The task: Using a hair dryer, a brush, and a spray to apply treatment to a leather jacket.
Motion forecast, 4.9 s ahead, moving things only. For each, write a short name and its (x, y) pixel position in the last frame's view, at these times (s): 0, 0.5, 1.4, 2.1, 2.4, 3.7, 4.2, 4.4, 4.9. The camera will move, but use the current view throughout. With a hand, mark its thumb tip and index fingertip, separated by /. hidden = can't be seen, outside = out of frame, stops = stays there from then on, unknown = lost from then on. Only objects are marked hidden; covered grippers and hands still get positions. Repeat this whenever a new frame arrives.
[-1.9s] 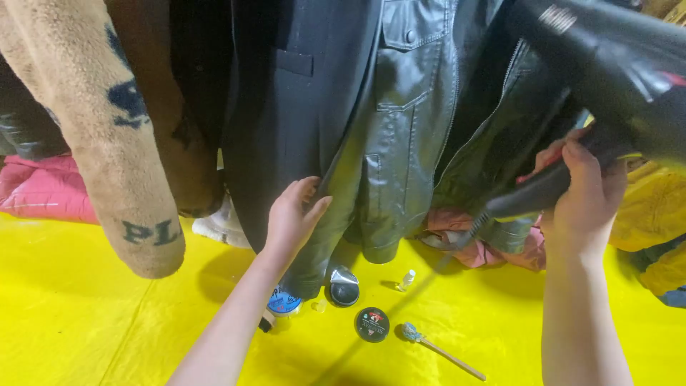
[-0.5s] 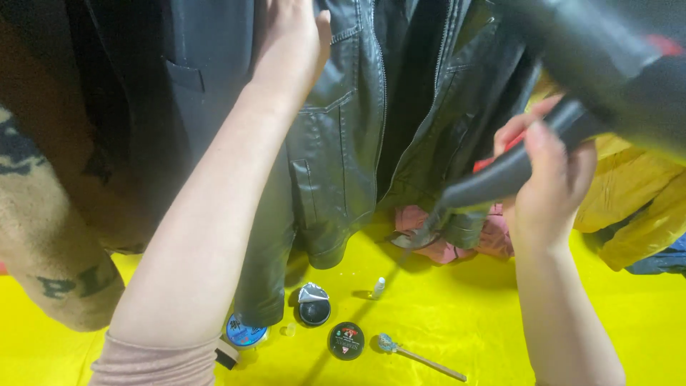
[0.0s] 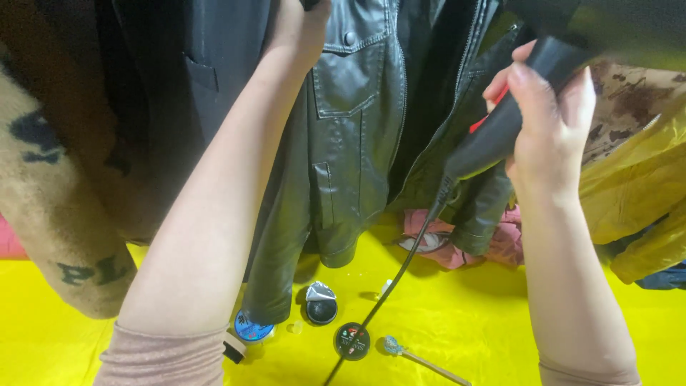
black hair dryer: (584, 27) (599, 49) (628, 46) (568, 101) (553, 130) (566, 130) (565, 140) (566, 144) (587, 154)
left hand: (331, 14)/outside (315, 24)/outside (310, 44)/outside (307, 48)/(268, 16) (310, 67)/(270, 38) (306, 83)/(278, 64) stops
right hand: (523, 70)/(523, 58) (521, 96)/(523, 87) (523, 103)/(526, 92) (491, 153)/(483, 152) (493, 183)/(487, 173) (503, 184)/(499, 165) (504, 191)/(499, 176) (503, 195)/(502, 181) (511, 202)/(518, 184)

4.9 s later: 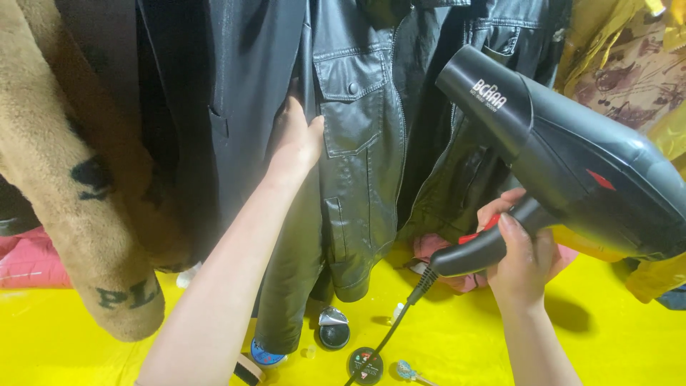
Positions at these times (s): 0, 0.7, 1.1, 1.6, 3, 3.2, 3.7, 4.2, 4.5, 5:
black hair dryer: (568, 172) (564, 177) (532, 210) outside hidden hidden hidden hidden hidden hidden
wooden-handled brush with round blue-white head: (423, 381) (423, 381) (423, 381) (423, 381) (431, 385) (452, 363) (488, 141) (477, 25) (444, 11) (413, 21)
left hand: (319, 116)/(296, 99) (315, 115)/(297, 100) (318, 109)/(291, 97) (322, 134)/(292, 107) (326, 184)/(298, 150) (325, 182)/(299, 153) (331, 172)/(315, 125) (323, 167)/(312, 124) (325, 168)/(312, 123) (316, 168)/(292, 119)
right hand: (505, 216)/(511, 199) (474, 221)/(490, 218) (470, 254)/(480, 222) outside outside (469, 372)/(458, 378) (514, 174)/(500, 161) (482, 47)/(473, 23) (450, 33)/(446, 23) (408, 12)/(401, 6)

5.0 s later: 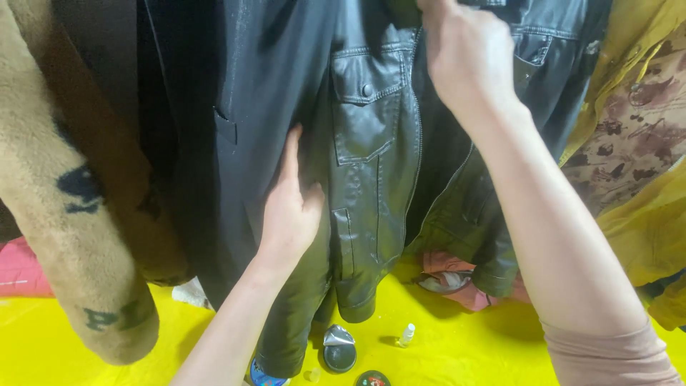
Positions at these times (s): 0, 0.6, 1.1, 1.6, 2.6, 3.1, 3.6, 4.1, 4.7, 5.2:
wooden-handled brush with round blue-white head: (439, 23) (389, 37) (427, 44) (348, 62) (487, 49) (551, 29) (445, 223) (374, 351) (407, 292) (511, 32)
black leather jacket: (399, 161) (453, 137) (453, 153) (389, 185) (385, 163) (385, 158) (387, 164) (388, 175) (390, 170) (391, 156)
dark fabric blazer: (236, 139) (266, 139) (246, 146) (209, 107) stops
left hand: (324, 184)/(298, 129) (354, 197)/(362, 165) (304, 102)/(317, 77) (278, 105)/(294, 103) (233, 217)/(225, 222) (244, 217)/(220, 207) (267, 210)/(258, 199) (259, 225)/(251, 213) (255, 225)/(247, 213) (289, 197)/(261, 169)
right hand: (433, 14)/(424, 7) (346, 104)/(378, 95) (395, 105)/(399, 101) (334, 65)/(319, 60) (494, 71)/(480, 69) (556, 34)/(537, 36) (514, 85)/(513, 97) (409, 368)/(403, 362) (438, 320)/(432, 312) (505, 33)/(504, 19)

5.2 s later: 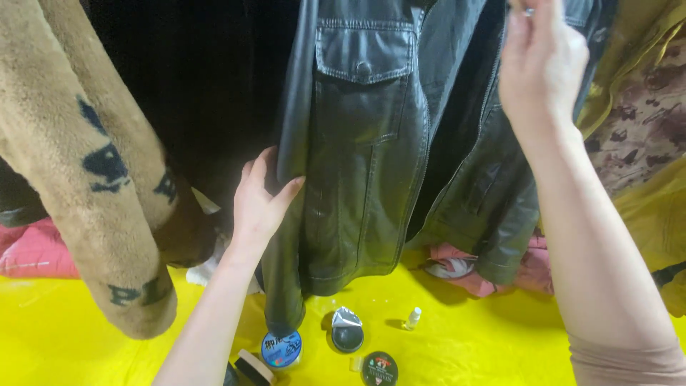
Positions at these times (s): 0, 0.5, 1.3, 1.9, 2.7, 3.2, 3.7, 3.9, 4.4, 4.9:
wooden-handled brush with round blue-white head: (527, 11) (529, 5) outside outside outside outside outside outside outside outside
left hand: (302, 178)/(275, 151) (306, 120)/(291, 99) (290, 138)/(287, 134) (289, 145)/(287, 138) (285, 149)/(287, 145) (278, 148)/(274, 144) stops
right hand: (521, 11)/outside outside (527, 15)/(535, 12) outside (441, 6)/outside (485, 34)/(478, 34) (500, 40)/(493, 42) (490, 41)/(492, 42) (490, 34)/(488, 28) (446, 2)/(447, 1)

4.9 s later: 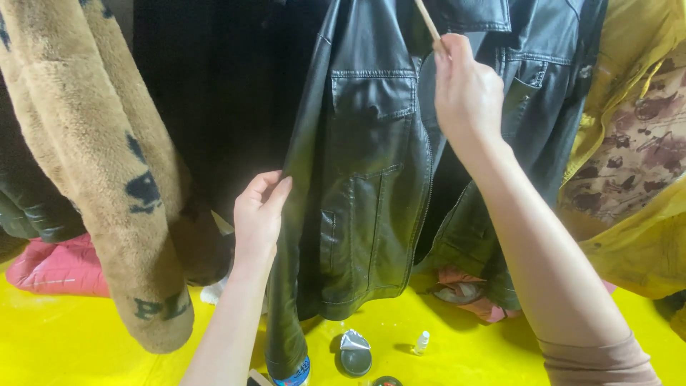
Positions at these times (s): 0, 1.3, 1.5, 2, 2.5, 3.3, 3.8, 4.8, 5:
wooden-handled brush with round blue-white head: (427, 18) (419, 17) (422, 24) (495, 15) (427, 17) (365, 47) (402, 25) (487, 27) (493, 47)
left hand: (289, 180)/(290, 178) (282, 178)/(286, 180) (284, 178)/(285, 178) (285, 178)/(285, 178) (277, 175)/(281, 176) (276, 174)/(278, 173) (280, 175)/(277, 174) (296, 188)/(278, 174) (291, 196)/(272, 187)
right hand: (441, 51)/(442, 50) (439, 55)/(432, 58) (444, 60)/(435, 68) (498, 42)/(489, 44) (442, 42)/(435, 48) (400, 75)/(401, 74) (424, 59)/(422, 62) (491, 57)/(485, 64) (492, 87)/(486, 92)

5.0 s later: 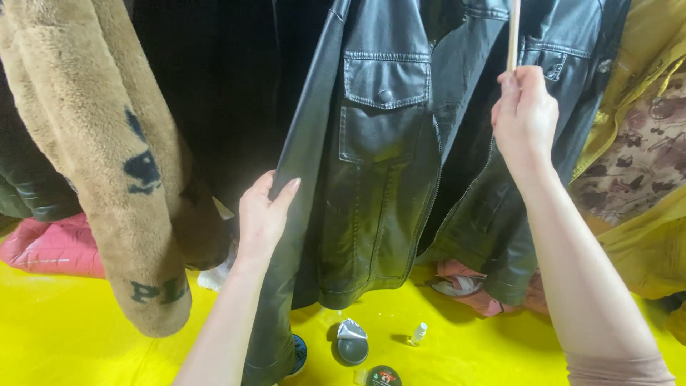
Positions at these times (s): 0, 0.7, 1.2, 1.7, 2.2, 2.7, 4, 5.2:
wooden-handled brush with round blue-white head: (513, 34) (458, 55) (436, 79) (420, 133) (449, 106) (393, 130) (506, 44) (446, 51)
left hand: (296, 182)/(276, 172) (353, 203)/(353, 176) (325, 189)/(324, 154) (344, 177)/(329, 153) (352, 167)/(317, 140) (344, 171)/(339, 167) (329, 172)/(333, 169) (333, 181)/(327, 169)
right hand: (510, 77)/(502, 82) (471, 96)/(472, 92) (464, 117)/(459, 120) (454, 149)/(455, 153) (487, 128)/(474, 142) (430, 147)/(429, 150) (506, 83)/(486, 88) (477, 90)/(462, 91)

